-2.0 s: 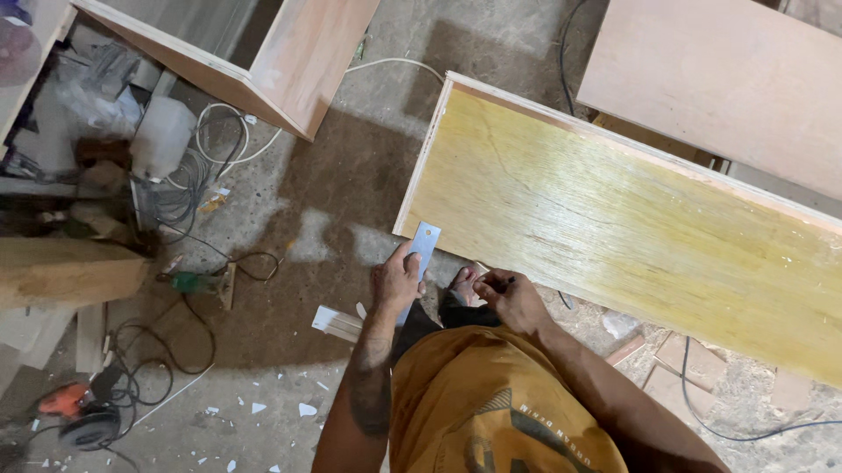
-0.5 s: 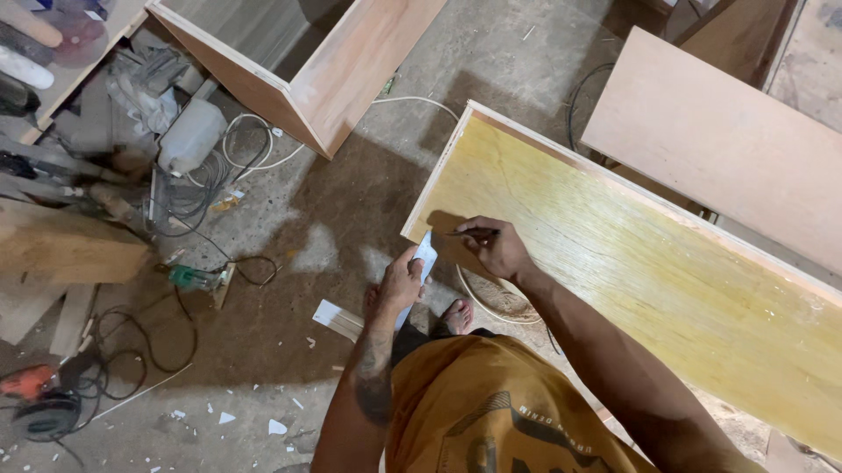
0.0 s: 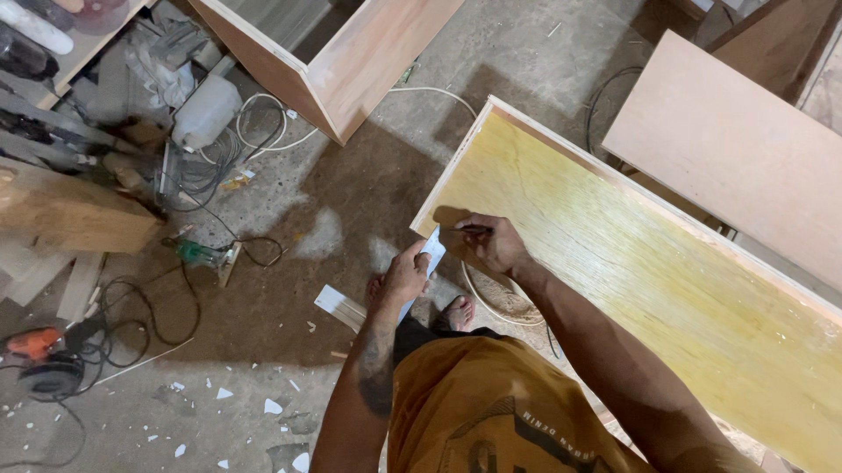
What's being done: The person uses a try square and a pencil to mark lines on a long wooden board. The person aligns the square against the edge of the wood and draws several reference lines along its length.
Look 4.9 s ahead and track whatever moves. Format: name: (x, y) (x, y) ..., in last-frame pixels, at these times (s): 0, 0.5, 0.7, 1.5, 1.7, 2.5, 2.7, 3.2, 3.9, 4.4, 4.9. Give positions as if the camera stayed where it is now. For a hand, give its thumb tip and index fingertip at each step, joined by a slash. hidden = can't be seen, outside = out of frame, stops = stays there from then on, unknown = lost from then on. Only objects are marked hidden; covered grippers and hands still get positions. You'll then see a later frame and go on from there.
metal try square: (421, 269) (422, 267) (423, 266) (423, 274) (440, 291) (628, 430) (660, 459) (654, 446) (651, 453) (648, 448) (633, 439)
dark pencil: (471, 229) (468, 233) (468, 232) (541, 292) (536, 332) outside outside outside outside (808, 447) (769, 411)
left hand: (428, 256)/(427, 244) (428, 255)/(427, 243) (425, 255)/(425, 244) (420, 273)/(418, 259) (438, 286)/(439, 270) (649, 399)/(648, 393) (709, 447)/(699, 427) (666, 404)/(664, 389) (676, 408)/(676, 401) (680, 407)/(676, 402) (668, 398)/(649, 375)
right hand: (461, 238)/(455, 229) (464, 246)/(459, 235) (463, 244)/(457, 234) (518, 282)/(509, 283) (522, 323)/(512, 323) (605, 470)/(586, 471) outside outside outside (798, 438)/(781, 421) (753, 408)/(751, 396)

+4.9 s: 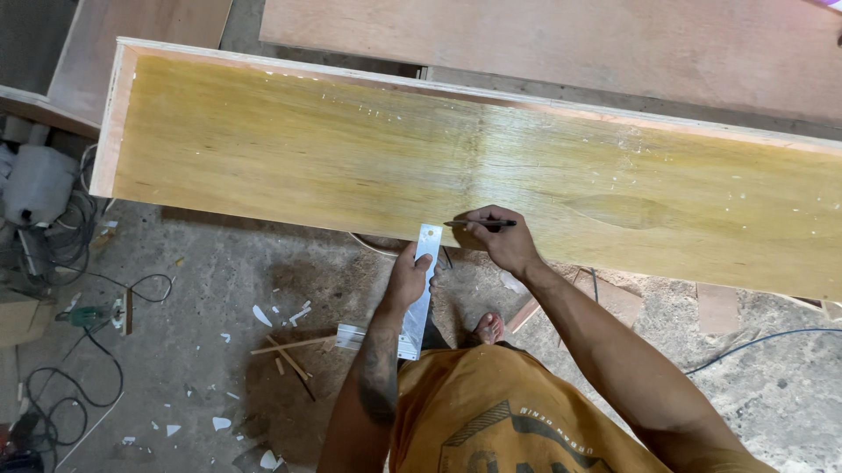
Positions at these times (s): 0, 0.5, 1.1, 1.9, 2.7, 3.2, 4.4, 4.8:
metal try square: (418, 305) (421, 307) (419, 309) (419, 311) (418, 311) (420, 312) (427, 314) (523, 328)
dark pencil: (482, 222) (471, 222) (475, 218) (466, 222) (455, 218) (463, 217) (508, 231) (606, 347)
left hand: (431, 254)/(423, 241) (433, 258)/(436, 249) (431, 257)/(435, 253) (431, 258)/(435, 254) (440, 260)/(429, 245) (432, 256)/(428, 244) (437, 260)/(438, 251) (543, 286)/(550, 282)
right hand: (463, 225)/(466, 215) (455, 228)/(455, 218) (460, 224)/(461, 214) (457, 230)/(452, 221) (447, 227)/(445, 219) (449, 226)/(444, 218) (493, 236)/(494, 226) (593, 344)/(592, 340)

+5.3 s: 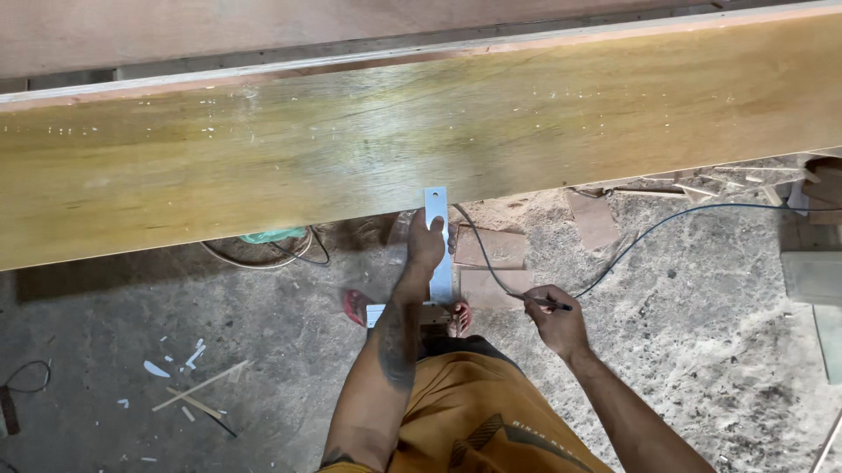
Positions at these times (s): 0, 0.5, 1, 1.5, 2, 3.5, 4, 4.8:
metal try square: (442, 269) (451, 268) (466, 268) (467, 263) (469, 264) (539, 275) (628, 283) (644, 226)
dark pencil: (542, 301) (550, 271) (564, 197) (510, 162) (478, 165) (697, 250) (775, 242) (776, 122)
left hand: (438, 218)/(443, 208) (458, 217)/(437, 206) (469, 212)/(447, 207) (470, 215)/(460, 205) (472, 208)/(450, 204) (529, 223)/(530, 218) (620, 234)/(623, 227) (643, 192)/(630, 184)
right hand: (523, 302)/(523, 295) (533, 272)/(532, 266) (546, 205)/(545, 196) (495, 175)/(492, 167) (474, 179)/(465, 171) (679, 255)/(675, 253) (761, 242)/(754, 241) (763, 137)/(752, 133)

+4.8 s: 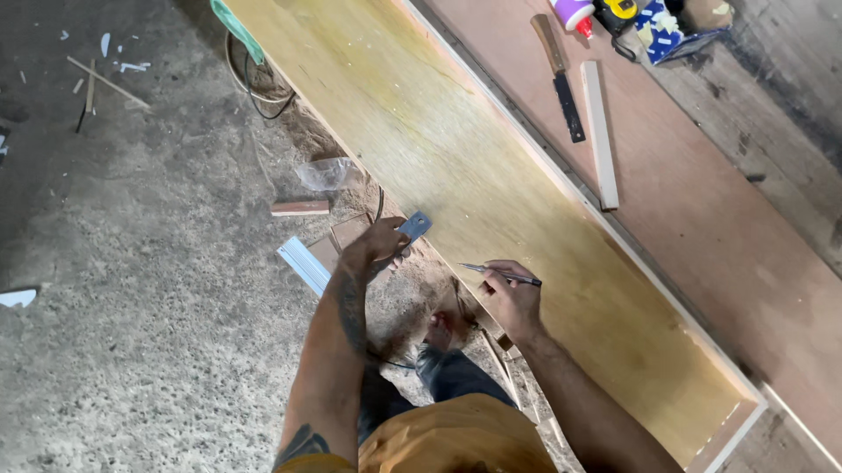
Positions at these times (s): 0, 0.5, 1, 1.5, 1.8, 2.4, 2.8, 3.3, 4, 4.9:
metal try square: (379, 260) (385, 259) (383, 256) (383, 257) (382, 257) (382, 257) (382, 259) (387, 265) (501, 419) (551, 466)
dark pencil: (504, 273) (478, 236) (464, 207) (455, 209) (457, 218) (457, 219) (452, 217) (523, 278) (681, 392) outside
left hand: (404, 237)/(411, 229) (406, 232)/(407, 220) (407, 234)/(412, 223) (409, 234)/(411, 221) (409, 234)/(409, 222) (409, 233)/(412, 223) (408, 234)/(407, 221) (411, 236)/(415, 228) (532, 391)/(536, 390) (583, 442)/(579, 427)
right hand: (484, 270)/(485, 264) (457, 241)/(456, 234) (449, 214)/(447, 206) (442, 212)/(437, 206) (446, 219)/(441, 215) (444, 219)/(438, 216) (441, 215)/(432, 213) (503, 278)/(500, 270) (669, 375)/(662, 364) outside

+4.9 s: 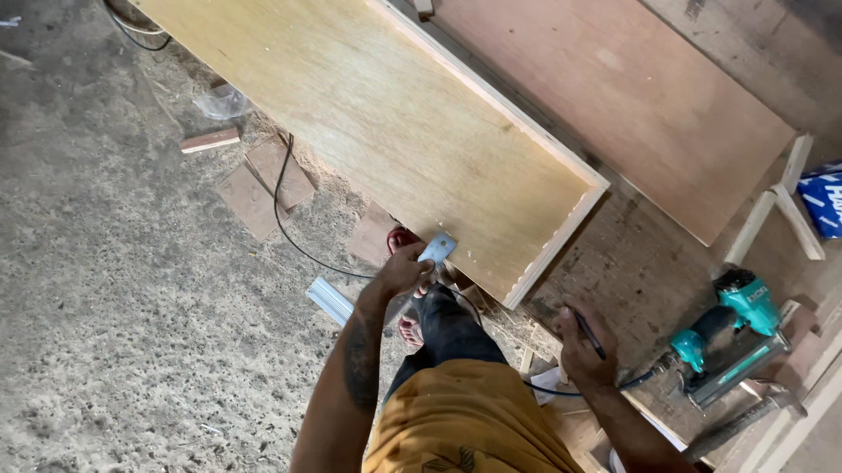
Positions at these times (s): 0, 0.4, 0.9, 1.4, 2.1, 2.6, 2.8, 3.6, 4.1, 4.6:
metal try square: (405, 292) (432, 303) (440, 314) (439, 316) (440, 315) (442, 316) (442, 316) (303, 203) (303, 202) (299, 197)
dark pencil: (587, 331) (577, 313) (564, 299) (551, 288) (521, 273) (521, 273) (522, 273) (486, 250) (408, 167) (359, 133)
left hand: (431, 261)/(435, 254) (453, 278)/(457, 274) (465, 286)/(468, 278) (464, 285)/(468, 276) (466, 285)/(469, 277) (467, 284)/(469, 275) (467, 285)/(470, 278) (318, 169)/(324, 164) stops
right hand: (567, 310)/(564, 300) (559, 301)/(555, 290) (542, 289)/(537, 280) (531, 282)/(526, 273) (503, 272)/(495, 268) (502, 275)/(493, 272) (504, 273)/(495, 272) (464, 249)/(460, 241) (387, 168)/(380, 162) (340, 139)/(334, 135)

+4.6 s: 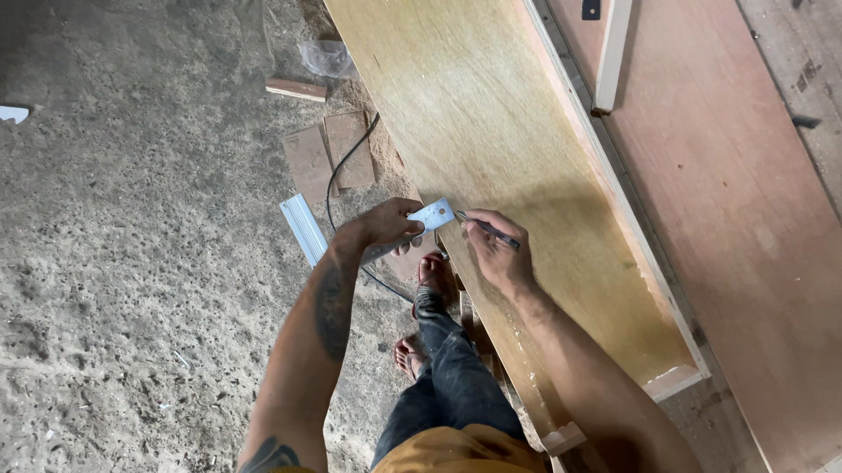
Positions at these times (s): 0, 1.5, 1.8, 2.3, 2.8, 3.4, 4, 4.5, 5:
metal try square: (387, 244) (387, 244) (389, 243) (384, 259) (311, 332) (166, 125) (400, 256) (520, 381) (567, 397)
dark pencil: (489, 229) (479, 232) (479, 231) (489, 281) (388, 240) (238, 179) (357, 317) (439, 377) (511, 430)
left hand: (420, 225)/(428, 224) (420, 225)/(429, 220) (421, 226)/(430, 219) (420, 238)/(425, 232) (312, 342)/(294, 324) (124, 67)/(144, 65) (401, 203)/(429, 169) (429, 384)/(516, 383) (479, 408)/(559, 412)
right hand: (467, 225)/(462, 218) (462, 224)/(455, 219) (462, 223)/(456, 219) (466, 270)/(462, 261) (371, 362)/(367, 352) (181, 200)/(219, 194) (352, 275)/(384, 288) (484, 387)/(487, 390) (530, 412)/(509, 408)

